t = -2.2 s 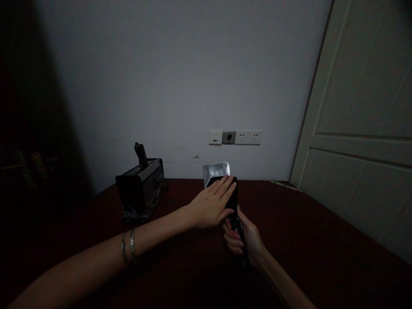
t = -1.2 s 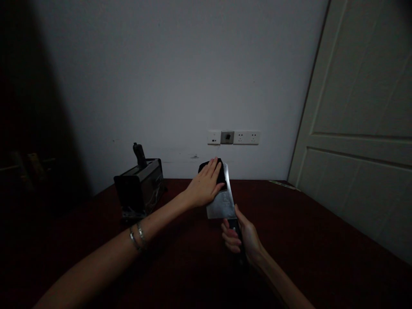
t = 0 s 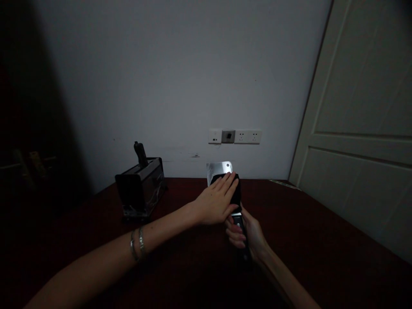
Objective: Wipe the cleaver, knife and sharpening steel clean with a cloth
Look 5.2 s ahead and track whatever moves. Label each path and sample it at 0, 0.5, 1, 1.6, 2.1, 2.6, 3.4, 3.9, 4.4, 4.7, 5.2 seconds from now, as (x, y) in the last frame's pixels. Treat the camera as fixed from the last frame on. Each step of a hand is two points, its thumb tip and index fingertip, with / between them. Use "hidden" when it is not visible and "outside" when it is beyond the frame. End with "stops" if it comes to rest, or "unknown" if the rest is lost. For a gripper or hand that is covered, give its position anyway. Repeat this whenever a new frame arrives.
steel cleaver with black handle: (227, 205) (226, 206) (225, 204) (227, 203) (223, 204) (224, 203) (224, 196) (223, 192) (223, 188) (219, 189) (215, 191)
black and white cleaning cloth: (227, 191) (224, 185) (211, 163) (194, 168) (199, 189) (203, 210) (197, 225) stops
left hand: (238, 209)/(240, 183) (233, 201)/(232, 174) (217, 171)/(216, 156) (198, 166)/(198, 170) unknown
right hand: (237, 202)/(233, 223) (236, 202)/(232, 223) (235, 203)/(232, 224) (237, 201)/(234, 222) (234, 202)/(231, 224) (235, 201)/(229, 221) (234, 194)/(224, 213) (233, 189)/(221, 206) (228, 193)/(218, 203) (221, 197)/(215, 207) (223, 196)/(209, 209)

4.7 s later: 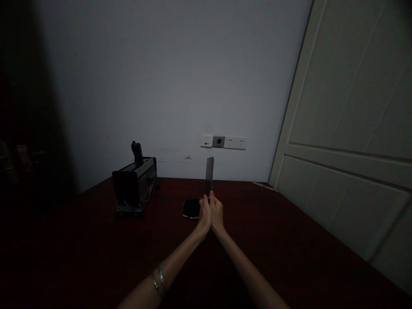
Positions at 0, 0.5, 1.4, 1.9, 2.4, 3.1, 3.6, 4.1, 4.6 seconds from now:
steel cleaver with black handle: (209, 187) (205, 188) (188, 187) (194, 191) (196, 191) stops
black and white cleaning cloth: (192, 209) (192, 209) (192, 209) (216, 193) (193, 168) (192, 163) (188, 167) (187, 174) (186, 176)
left hand: (205, 196)/(210, 200) (200, 191)/(206, 205) (179, 189)/(186, 206) (184, 193)/(194, 209) (186, 194)/(192, 211) stops
right hand: (211, 193)/(204, 202) (212, 192)/(199, 204) (198, 206)/(199, 204) (224, 184)/(224, 186) (203, 170)/(195, 160) (194, 177)/(186, 170) (191, 181)/(184, 172) (189, 186)/(184, 176) (187, 185)/(183, 176)

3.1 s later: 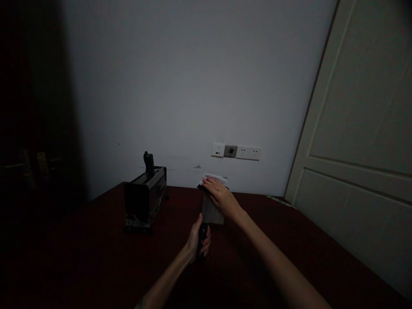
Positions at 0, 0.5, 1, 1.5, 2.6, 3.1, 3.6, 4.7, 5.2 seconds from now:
black and white cleaning cloth: (214, 185) (210, 190) (209, 200) (207, 203) (207, 206) (210, 206) (217, 212) (218, 230) (218, 223)
right hand: (209, 194)/(200, 185) (206, 198)/(198, 188) (203, 204)/(198, 192) (202, 202)/(197, 191) (203, 202)/(199, 191) (205, 201)/(200, 190) (211, 207)/(206, 195) (214, 224)/(205, 213) (215, 217)/(206, 207)

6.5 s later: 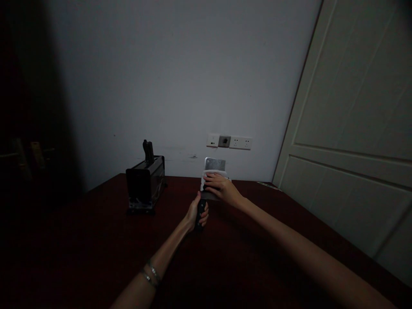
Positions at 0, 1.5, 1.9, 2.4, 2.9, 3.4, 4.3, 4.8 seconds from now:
black and white cleaning cloth: (215, 180) (217, 183) (219, 187) (214, 183) (216, 171) (221, 163) (222, 186) (218, 188)
right hand: (208, 189)/(203, 185) (211, 190)/(204, 187) (212, 194)/(205, 190) (208, 192)/(201, 190) (209, 180)/(203, 176) (214, 165)/(210, 161) (218, 196)/(210, 191) (212, 199)/(205, 193)

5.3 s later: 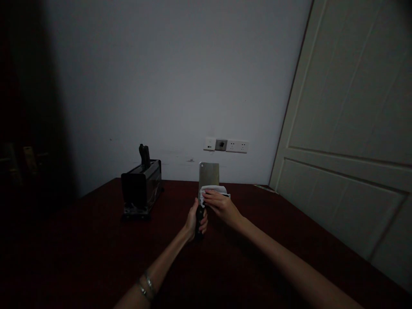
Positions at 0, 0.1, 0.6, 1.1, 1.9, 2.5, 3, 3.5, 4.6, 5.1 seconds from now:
steel cleaver with black handle: (207, 195) (207, 195) (210, 195) (210, 196) (210, 193) (210, 193) (213, 199) (206, 194) (203, 191) (197, 193)
black and white cleaning cloth: (214, 194) (214, 194) (219, 186) (216, 190) (213, 188) (211, 189) (216, 183) (231, 192) (225, 222) (226, 223)
left hand: (196, 198)/(202, 217) (196, 197)/(202, 217) (212, 214)/(208, 215) (209, 216)/(207, 216) (208, 214)/(207, 214) (209, 215)/(207, 215) (210, 220)/(209, 219) (202, 208)/(203, 213) (205, 202)/(205, 205) (207, 204)/(202, 207)
right hand: (208, 205)/(201, 202) (208, 205)/(201, 202) (212, 199)/(207, 193) (206, 205)/(205, 203) (205, 204)/(204, 202) (204, 204)/(203, 203) (214, 178)/(215, 179) (236, 179)/(235, 180) (220, 204)/(221, 202) (229, 208)/(230, 211)

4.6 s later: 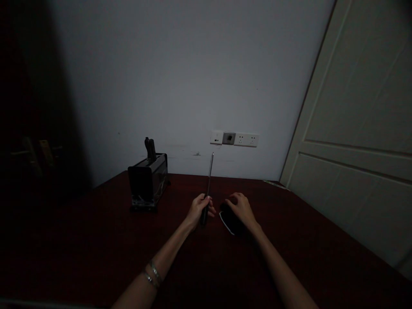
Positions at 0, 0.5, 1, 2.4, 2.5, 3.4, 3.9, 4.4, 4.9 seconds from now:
black and white cleaning cloth: (232, 217) (232, 219) (233, 219) (221, 194) (221, 194) (218, 196) (219, 194) (227, 196) (234, 218)
left hand: (211, 197)/(210, 200) (213, 200)/(207, 202) (213, 203)/(208, 207) (218, 204)/(214, 206) (219, 205)/(214, 206) (219, 204)/(214, 206) (219, 204)/(213, 206) (217, 202)/(213, 204) (216, 200)/(213, 203)
right hand: (227, 199)/(228, 197) (236, 203)/(237, 207) (234, 213)/(235, 213) (216, 198)/(214, 197) (214, 197)/(213, 197) (213, 198)/(212, 198) (215, 198)/(214, 200) (227, 202)/(225, 205) (232, 219)/(230, 222)

